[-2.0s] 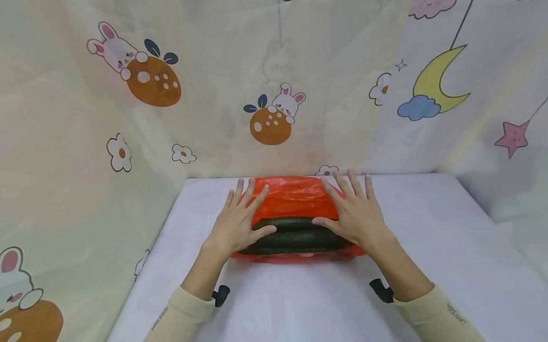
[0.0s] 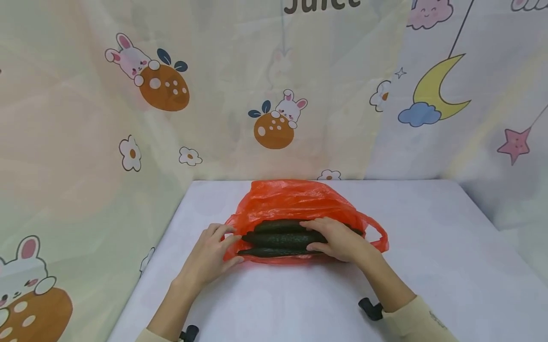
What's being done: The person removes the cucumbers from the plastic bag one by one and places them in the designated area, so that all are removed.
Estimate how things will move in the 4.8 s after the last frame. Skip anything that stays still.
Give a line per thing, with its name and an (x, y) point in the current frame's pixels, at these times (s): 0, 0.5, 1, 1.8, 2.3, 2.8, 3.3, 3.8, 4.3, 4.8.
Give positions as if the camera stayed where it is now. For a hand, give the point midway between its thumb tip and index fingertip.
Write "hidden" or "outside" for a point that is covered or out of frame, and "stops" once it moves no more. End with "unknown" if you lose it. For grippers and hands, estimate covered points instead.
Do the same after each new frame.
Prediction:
slender dark green cucumber: (294, 240) (296, 241) (298, 242) (293, 230) (288, 214) (284, 205) (290, 185) (317, 146) (360, 163) (388, 180)
left hand: (243, 251) (244, 254) (246, 251) (241, 251) (241, 260) stops
right hand: (306, 239) (305, 242) (306, 244) (309, 235) (307, 223) (304, 213) (312, 195) (343, 166) (382, 176) (405, 185)

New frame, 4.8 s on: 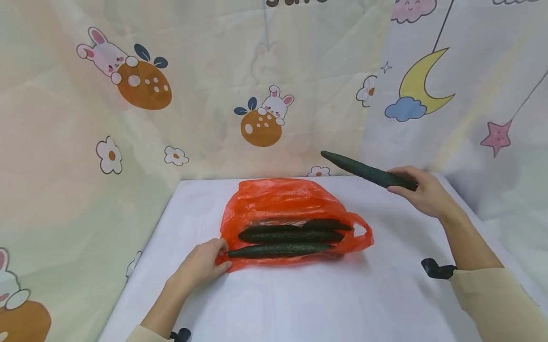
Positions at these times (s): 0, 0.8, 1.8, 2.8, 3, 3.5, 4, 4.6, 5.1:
slender dark green cucumber: (375, 176) (385, 189) (396, 196) stops
right hand: (392, 181) (397, 191) (409, 195) (387, 193) (382, 192) (366, 197) (353, 197) (307, 220) (289, 241)

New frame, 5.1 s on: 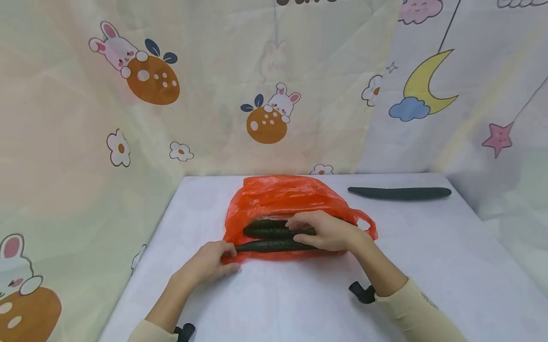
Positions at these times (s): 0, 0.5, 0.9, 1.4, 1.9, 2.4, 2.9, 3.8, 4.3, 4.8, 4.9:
right hand: (294, 236) (296, 230) (298, 224) stops

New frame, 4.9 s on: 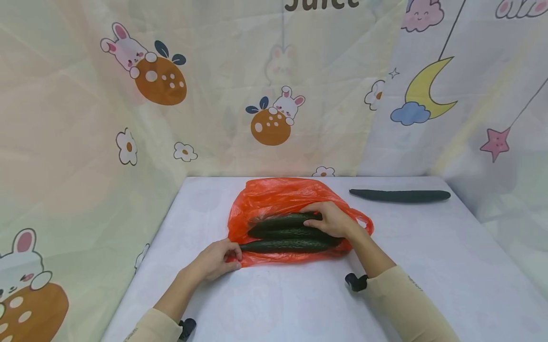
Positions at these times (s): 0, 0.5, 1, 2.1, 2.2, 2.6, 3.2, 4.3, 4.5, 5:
curved green cucumber: (299, 219) (302, 226) (302, 227) (308, 150) (310, 142) (318, 125) (338, 119) (376, 189) (381, 193) (394, 198)
right hand: (303, 221) (310, 227) (314, 226) (317, 159) (317, 152) (323, 137) (341, 130) (379, 191) (383, 195) (398, 202)

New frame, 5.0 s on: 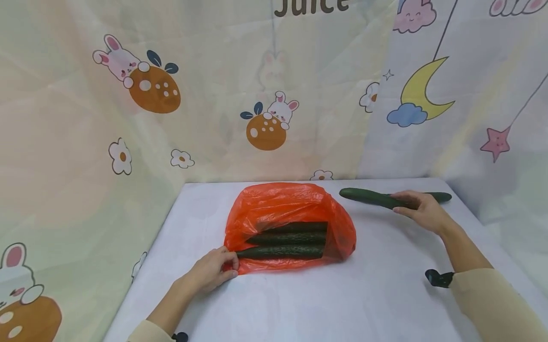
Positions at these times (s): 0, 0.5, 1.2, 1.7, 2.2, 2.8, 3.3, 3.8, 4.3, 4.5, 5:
curved green cucumber: (390, 201) (401, 207) (408, 211) stops
right hand: (396, 204) (406, 209) (410, 212) (408, 209) (384, 206) (366, 193) (353, 195) (340, 193) (315, 194) (303, 198) (284, 216)

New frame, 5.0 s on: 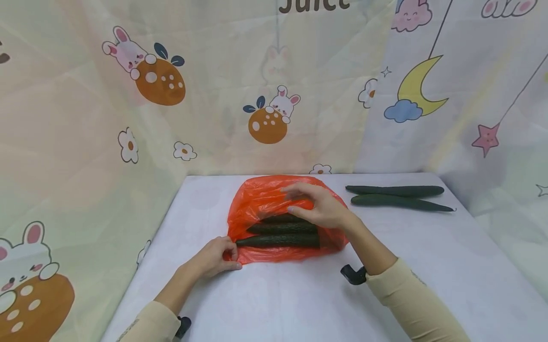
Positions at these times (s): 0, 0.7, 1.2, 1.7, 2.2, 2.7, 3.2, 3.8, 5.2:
bumpy dark green cucumber: (287, 240) (287, 240) (287, 240) (287, 240) (288, 241) (288, 242) (289, 244) (289, 244) (283, 218)
right hand: (287, 204) (274, 218) (285, 224) (296, 232) (297, 237) (297, 240) (295, 246) (296, 247) (293, 222)

